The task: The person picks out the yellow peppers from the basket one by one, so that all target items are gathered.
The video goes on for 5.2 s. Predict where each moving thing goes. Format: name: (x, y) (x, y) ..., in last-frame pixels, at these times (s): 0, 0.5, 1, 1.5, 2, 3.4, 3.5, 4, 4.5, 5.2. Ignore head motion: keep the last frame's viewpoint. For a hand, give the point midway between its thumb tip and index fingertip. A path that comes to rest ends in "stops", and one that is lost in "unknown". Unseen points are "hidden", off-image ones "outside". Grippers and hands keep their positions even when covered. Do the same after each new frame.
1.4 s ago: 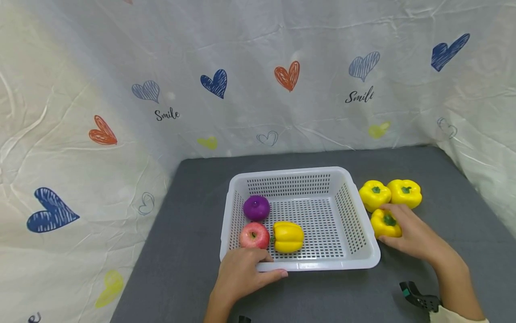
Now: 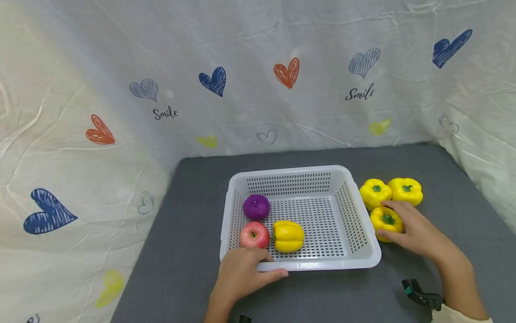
yellow bell pepper: (289, 236) (289, 236) (289, 236) (289, 236) (289, 236) (309, 239) (309, 237) (309, 235) (322, 235) (324, 233)
right hand: (378, 219) (365, 213) (337, 221) (302, 234) (288, 242) (298, 242) (298, 241) (298, 239) (311, 238) (312, 237)

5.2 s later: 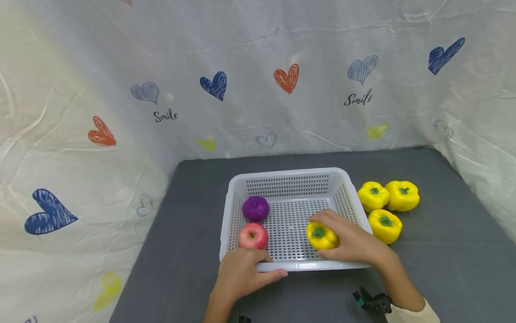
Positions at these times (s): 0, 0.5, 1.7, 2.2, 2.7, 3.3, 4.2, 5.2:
yellow bell pepper: (322, 234) (329, 233) (369, 230) (397, 225) (420, 223) (425, 225) (419, 223) (416, 225)
right hand: (311, 238) (316, 237) (358, 230) (392, 224) (415, 219) (419, 217) (415, 215) (413, 217)

